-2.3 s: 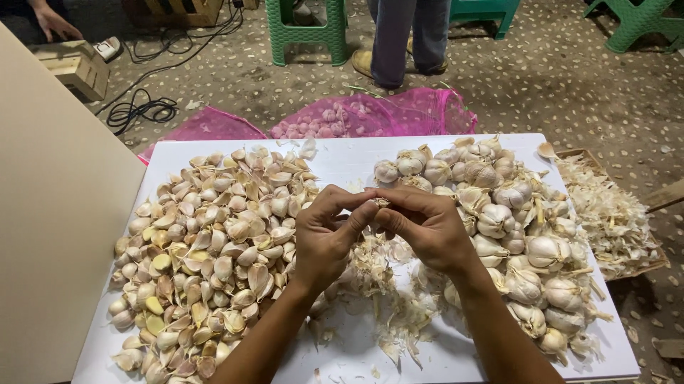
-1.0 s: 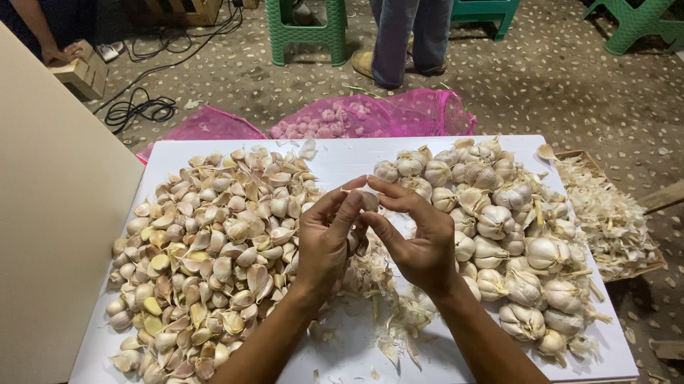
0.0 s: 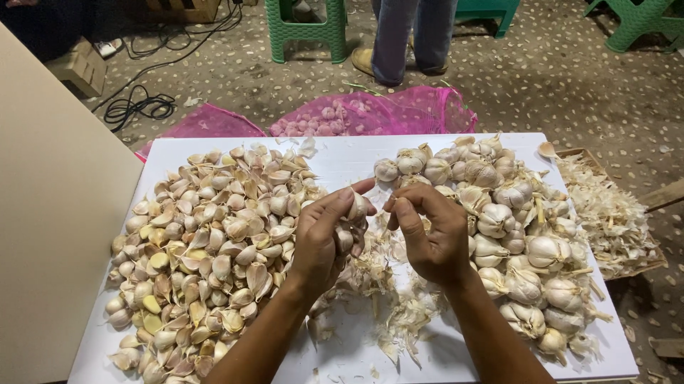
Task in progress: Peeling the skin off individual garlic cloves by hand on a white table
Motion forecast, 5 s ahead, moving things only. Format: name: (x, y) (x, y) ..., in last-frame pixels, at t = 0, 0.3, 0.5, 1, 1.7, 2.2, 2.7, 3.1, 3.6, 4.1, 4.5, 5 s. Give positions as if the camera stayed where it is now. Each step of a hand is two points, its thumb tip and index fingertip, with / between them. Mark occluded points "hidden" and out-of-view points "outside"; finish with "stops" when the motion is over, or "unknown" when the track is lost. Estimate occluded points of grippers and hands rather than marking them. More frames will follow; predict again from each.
garlic clove: (358, 206) (357, 199) (365, 198) (364, 203) (365, 207) (361, 215) (333, 193) (349, 190) (362, 194) (367, 217) (343, 211) (355, 213)
garlic clove: (343, 238) (339, 237) (347, 241) (347, 243) (348, 247) (345, 251) (324, 234) (333, 243) (348, 249) (352, 254) (330, 247) (348, 251)
left hand: (347, 192)/(367, 182) (342, 187)/(356, 189) (349, 188)/(358, 188) (370, 204)/(372, 171) (347, 195)/(373, 181) (351, 211)/(377, 180) (321, 192)/(348, 165) (337, 188)/(345, 170) (358, 196)/(371, 174) (353, 204)/(380, 183) (334, 200)/(357, 174) (336, 196)/(367, 190)
right hand: (403, 199)/(390, 212) (366, 221)/(371, 197) (374, 208)/(373, 192) (377, 205)/(373, 203) (389, 199)/(382, 204) (394, 200)/(383, 206) (436, 187)/(425, 201) (372, 213)/(362, 198) (375, 207)/(370, 207) (378, 224)/(370, 226) (436, 216)/(428, 221) (374, 214)/(369, 218)

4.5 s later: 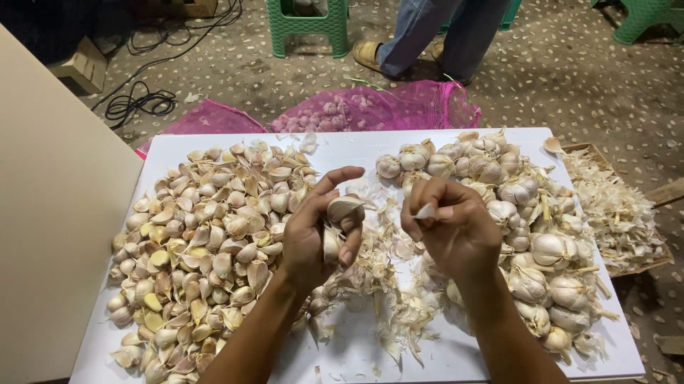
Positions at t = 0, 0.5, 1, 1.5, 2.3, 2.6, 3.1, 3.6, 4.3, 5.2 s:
garlic clove: (344, 208) (356, 210) (367, 223) (351, 193) (373, 198) (372, 198) (378, 201) (376, 203) (370, 202) (347, 183)
garlic clove: (331, 244) (349, 249) (348, 266) (353, 252) (364, 255) (360, 246) hidden hidden hidden (337, 243)
left hand: (334, 197)/(358, 170) (337, 193)/(369, 187) (359, 202)/(384, 222) (334, 185)/(373, 202) (361, 200)/(371, 190) (358, 198)/(362, 191) (367, 208)/(374, 195) (370, 211)/(375, 196) (368, 203)/(381, 197) (337, 188)/(344, 153)
right hand: (439, 213)/(431, 218) (375, 211)/(371, 215) (391, 226)/(392, 243) (364, 214)/(366, 194) (380, 204)/(383, 184) (378, 205)/(382, 196) (388, 207)/(388, 202) (388, 208)/(388, 204) (381, 209)/(383, 208) (385, 214)/(394, 237)

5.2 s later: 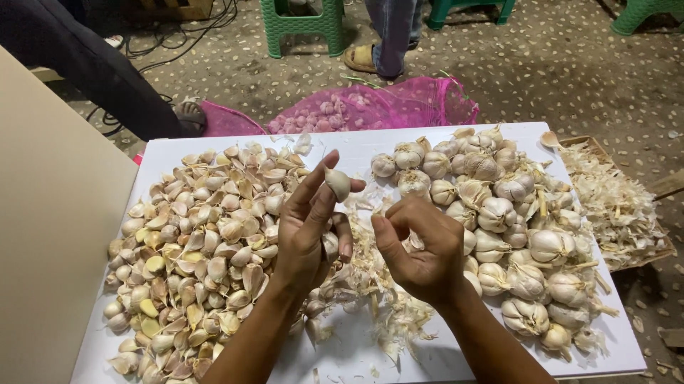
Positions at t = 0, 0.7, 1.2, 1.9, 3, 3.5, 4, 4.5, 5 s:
garlic clove: (338, 185) (364, 202) (363, 197) (229, 229) hidden hidden hidden hidden hidden
garlic clove: hidden hidden hidden (345, 219) (358, 194) (353, 193) (359, 195) (358, 194) (364, 201)
garlic clove: (329, 245) hidden hidden (342, 235) (350, 232) (345, 233) (347, 236) (348, 240) (350, 245)
left hand: (328, 190)/(335, 155) (371, 216)/(357, 199) (370, 205)/(363, 185) (329, 187)/(343, 169) (350, 192)/(345, 159) (337, 185)/(348, 173) (355, 206)/(350, 180) (352, 200)/(360, 176) (352, 202)/(368, 189)
right hand: (377, 215)/(387, 238) (381, 204)/(381, 201) (381, 203)/(369, 182) (251, 248)/(247, 243) (377, 177)/(372, 191) (361, 199)/(358, 187) (370, 197)/(364, 204) (381, 194)/(378, 180) (379, 192)/(377, 192)

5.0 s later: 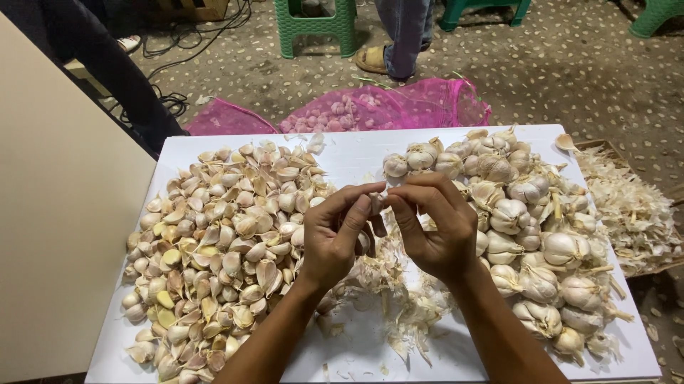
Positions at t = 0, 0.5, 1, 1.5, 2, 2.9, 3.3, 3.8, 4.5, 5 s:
garlic clove: (376, 201) (366, 201) (372, 202) (374, 208) (373, 209) (376, 216) (378, 204) (374, 210) (357, 197) (369, 206)
garlic clove: (361, 243) (356, 240) (358, 243) (361, 246) (363, 247) (358, 246) (357, 246) (349, 245) (340, 232) (349, 242)
left hand: (364, 201)/(380, 189) (351, 196)/(364, 176) (357, 202)/(369, 192) (358, 200)/(379, 197) (355, 199)/(380, 201) (365, 205)/(384, 208) (364, 205)/(379, 190) (367, 213)/(375, 197) (345, 195)/(347, 171) (359, 207)/(367, 196)
right hand: (392, 192)/(389, 192) (391, 204)/(375, 179) (380, 204)/(379, 197) (377, 208)/(380, 205) (377, 208)/(384, 216) (373, 214)/(381, 227) (380, 208)/(389, 202) (380, 218)/(386, 224) (376, 216)/(377, 202) (375, 215)/(370, 213)

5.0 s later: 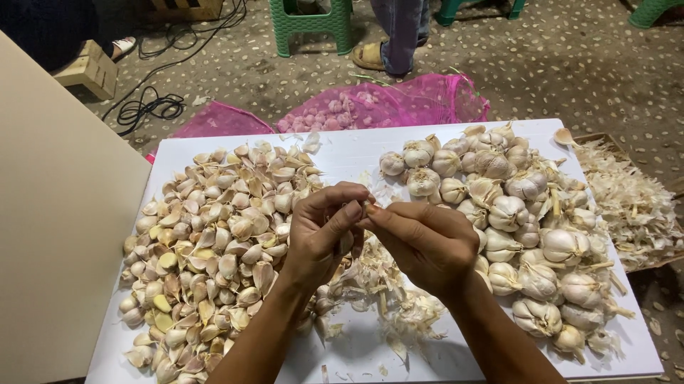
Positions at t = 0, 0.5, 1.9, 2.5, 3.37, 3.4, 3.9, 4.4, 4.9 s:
garlic clove: (364, 206) (363, 204) (363, 205) (354, 196) (369, 196) (369, 198) (367, 195) (277, 224) hidden
left hand: (355, 207)/(364, 195) (353, 205)/(360, 194) (349, 201)/(358, 189) (340, 190)/(343, 186) (362, 206)/(363, 188) (367, 208)/(365, 188) (362, 200)/(362, 185) (324, 188)/(343, 176) (319, 184)/(323, 154)
right hand: (370, 215)/(365, 213) (371, 210)/(368, 211) (372, 212)/(368, 217) (371, 210)/(366, 199) (380, 202)/(382, 195) (381, 201)/(383, 195) (376, 200)/(372, 195) (301, 228)/(293, 224) (310, 191)/(313, 176)

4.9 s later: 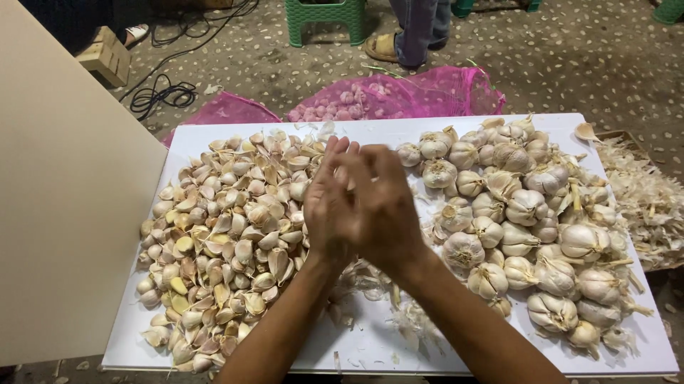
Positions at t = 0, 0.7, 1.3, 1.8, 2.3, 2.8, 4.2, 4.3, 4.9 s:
garlic clove: hidden (380, 168) (361, 176) (370, 178) (369, 176) (373, 173) (376, 174) (377, 174) (378, 181)
garlic clove: hidden (400, 165) (444, 186) (420, 202) (427, 202) (423, 207) hidden hidden (426, 204)
left hand: (336, 172)/(341, 142) (386, 179)/(383, 158) (352, 167)/(363, 153) (374, 174)/(371, 153) (367, 179)/(368, 152) (373, 179)/(367, 162) (371, 176)/(371, 167) (368, 176)/(368, 168) (358, 172)/(371, 169)
right hand: (329, 178)/(332, 164) (395, 168)/(383, 163) (445, 167)/(427, 190) (372, 188)/(374, 166) (397, 171)/(392, 156) (386, 182)/(382, 184) (382, 181)/(382, 168) (381, 182)/(383, 175) (385, 184)/(395, 174)

